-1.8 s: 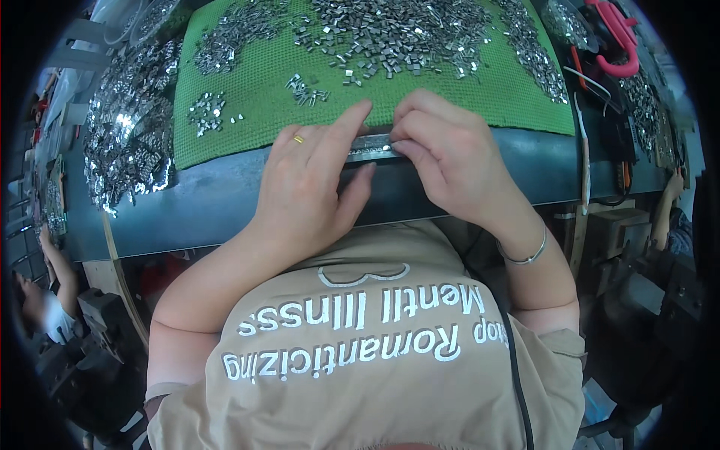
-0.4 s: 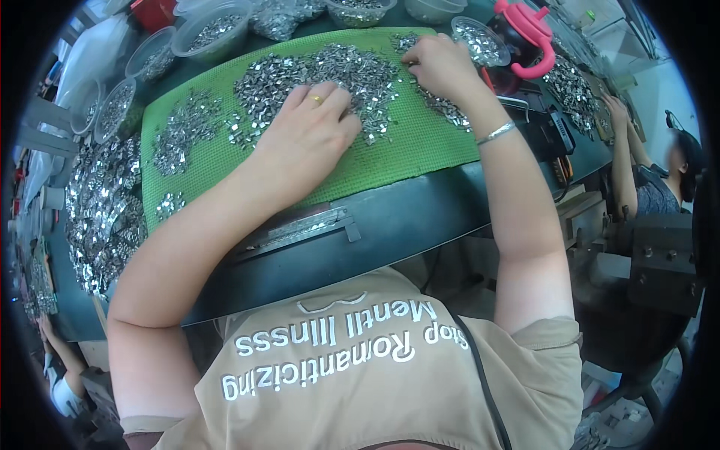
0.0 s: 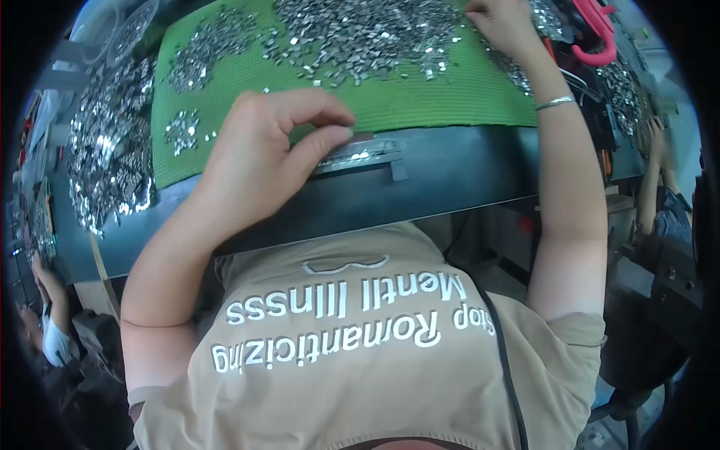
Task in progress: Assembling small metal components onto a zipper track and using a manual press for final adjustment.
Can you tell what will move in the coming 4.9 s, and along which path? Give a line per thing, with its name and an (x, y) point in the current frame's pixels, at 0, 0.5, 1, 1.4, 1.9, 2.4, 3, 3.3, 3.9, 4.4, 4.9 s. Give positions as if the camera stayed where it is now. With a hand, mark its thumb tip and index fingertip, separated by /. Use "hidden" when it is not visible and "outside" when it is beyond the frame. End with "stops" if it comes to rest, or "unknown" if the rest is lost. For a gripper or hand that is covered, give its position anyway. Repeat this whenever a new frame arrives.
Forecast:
left hand: (337, 136)/(339, 123) (334, 157)/(338, 149) (335, 170)/(343, 153) (257, 115)/(265, 92) (246, 119)/(251, 110) (238, 121)/(245, 109) (243, 133)/(244, 124) (239, 139)/(238, 131) (273, 169)/(268, 164) (281, 173)/(279, 167) (263, 155)/(256, 141)
right hand: (474, 16)/(474, 13) (432, 97)/(431, 92) (417, 156)/(419, 148) (403, 141)/(404, 137) (381, 156)/(383, 150) (344, 125)/(346, 117) (313, 98)/(318, 102) (342, 142)/(340, 144) (353, 106)/(355, 108) (347, 150)/(344, 149) (349, 184)/(347, 175)

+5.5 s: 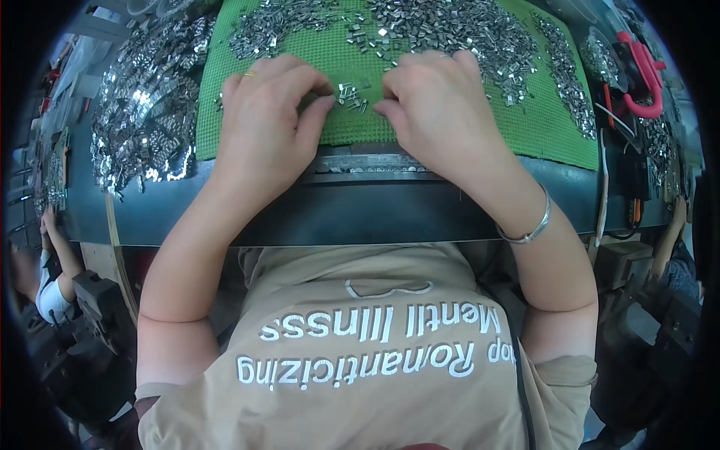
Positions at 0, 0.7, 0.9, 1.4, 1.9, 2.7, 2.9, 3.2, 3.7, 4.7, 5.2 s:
left hand: (320, 107)/(319, 94) (345, 170)/(354, 159) (341, 183)/(351, 173) (326, 106)/(329, 97) (305, 117)/(311, 106) (367, 169)/(374, 155) (363, 179)/(376, 162) (348, 107)/(361, 90) (331, 125)/(331, 113) (371, 173)/(375, 163) (373, 173)/(380, 164)
right hand: (396, 113)/(396, 117) (431, 121)/(430, 126) (428, 121)/(432, 129) (412, 157)/(413, 157) (416, 185)/(413, 175) (413, 164)/(410, 158) (407, 185)/(410, 176) (408, 161)/(412, 150) (377, 87)/(376, 85) (421, 126)/(420, 127) (414, 147)/(417, 144)

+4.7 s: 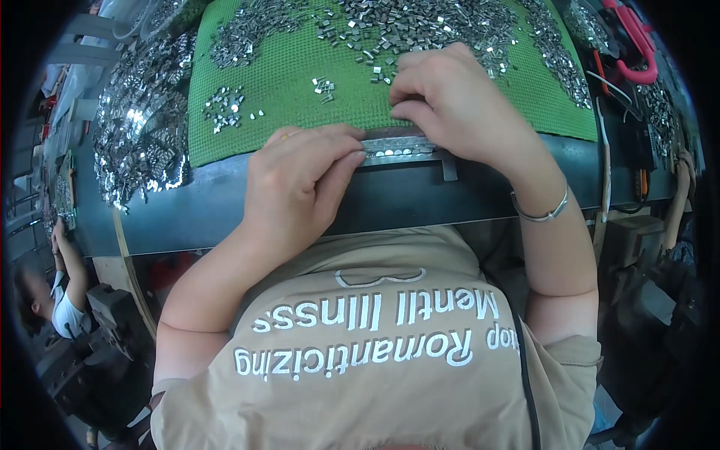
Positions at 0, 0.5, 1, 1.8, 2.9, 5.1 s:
long metal assembly jig: (379, 152) (379, 152) (379, 152) (371, 152) (638, 242) (637, 241)
left hand: (352, 159)/(355, 149) (356, 160)/(360, 149) (344, 174)/(363, 148) (289, 183)/(286, 149) (611, 289)/(647, 227) (624, 267)/(647, 220)
right hand: (403, 108)/(402, 109) (392, 128)/(395, 125) (385, 140)/(390, 138) (451, 191)/(444, 123) (607, 323)/(650, 335) outside

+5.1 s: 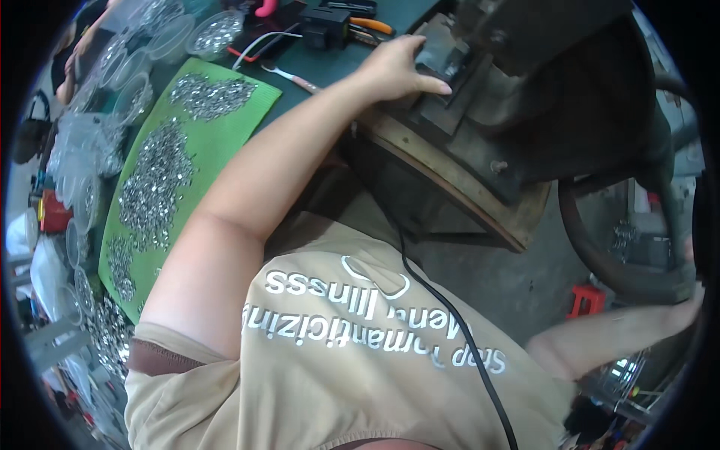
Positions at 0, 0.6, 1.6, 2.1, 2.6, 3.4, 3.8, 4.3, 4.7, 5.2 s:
long metal assembly jig: (441, 62) (385, 91) (211, 221) (184, 268) (193, 257) (193, 265) (188, 267) stops
dark press handwheel: (641, 197) (636, 273) hidden hidden hidden hidden hidden hidden hidden hidden
left hand: (450, 95)/(426, 40) (385, 124)/(363, 114) (212, 242)/(200, 228) (163, 349)/(141, 349) (188, 272)/(180, 276) (190, 301)/(153, 289) (188, 290)/(153, 278) (140, 294)/(137, 290) (145, 292)/(142, 286) (145, 288)/(141, 285)
right hand: (672, 287)/(681, 258) (420, 114)/(370, 116) (233, 218)/(198, 198) (225, 222)/(199, 199) (228, 220)/(201, 202) (225, 237)/(204, 212) (197, 232)/(181, 221) (154, 265)/(151, 267) (158, 270)/(157, 272) (149, 250)/(150, 252)

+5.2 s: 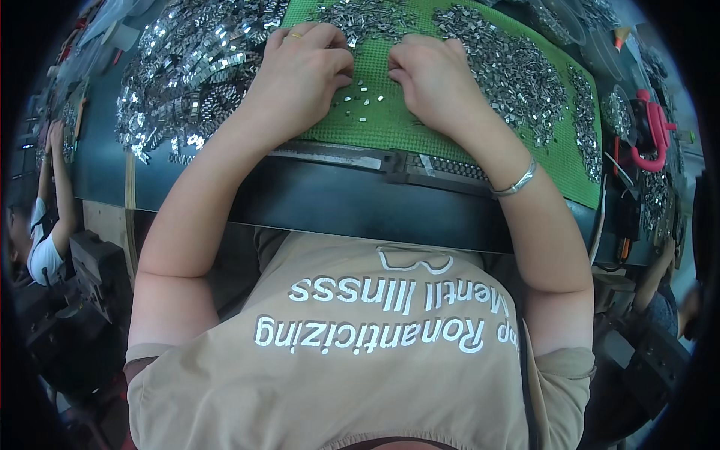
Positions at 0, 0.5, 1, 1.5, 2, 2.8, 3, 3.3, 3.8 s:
left hand: (338, 77)/(339, 69) (345, 75)/(342, 66) (341, 79)/(347, 72) (414, 165)/(423, 155) (354, 104)/(360, 89) (341, 75)/(337, 69) (338, 79)/(338, 71) (338, 75)/(336, 69) (406, 148)/(411, 140)
right hand: (402, 73)/(399, 73) (398, 73)/(398, 75) (409, 77)/(405, 78) (464, 176)/(462, 167) (452, 164)/(456, 156) (405, 98)/(395, 102) (396, 96)/(388, 100) (385, 92)/(379, 97) (469, 149)/(463, 139)

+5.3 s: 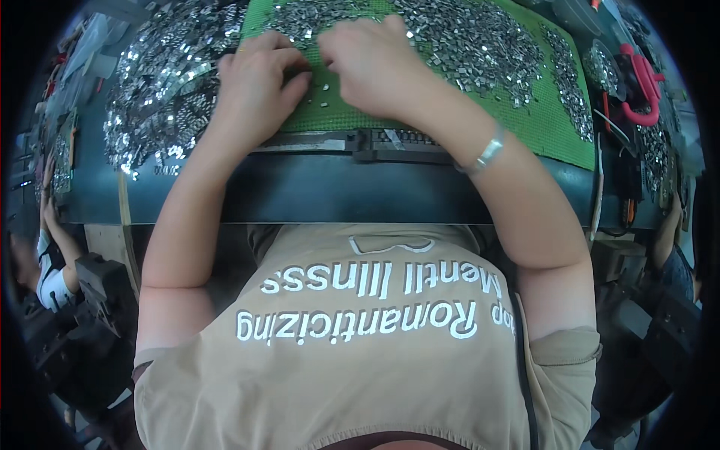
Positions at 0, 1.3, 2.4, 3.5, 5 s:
long metal assembly jig: (414, 147) (437, 152) (415, 147) (429, 148) (429, 148)
left hand: (298, 77)/(298, 67) (411, 154)/(420, 146) (290, 83)/(296, 73) (285, 84)/(284, 76) (440, 113)/(453, 101)
right hand: (347, 73)/(337, 66) (461, 174)/(466, 137) (453, 167)/(463, 134) (507, 135)/(516, 117) (466, 142)/(467, 139)

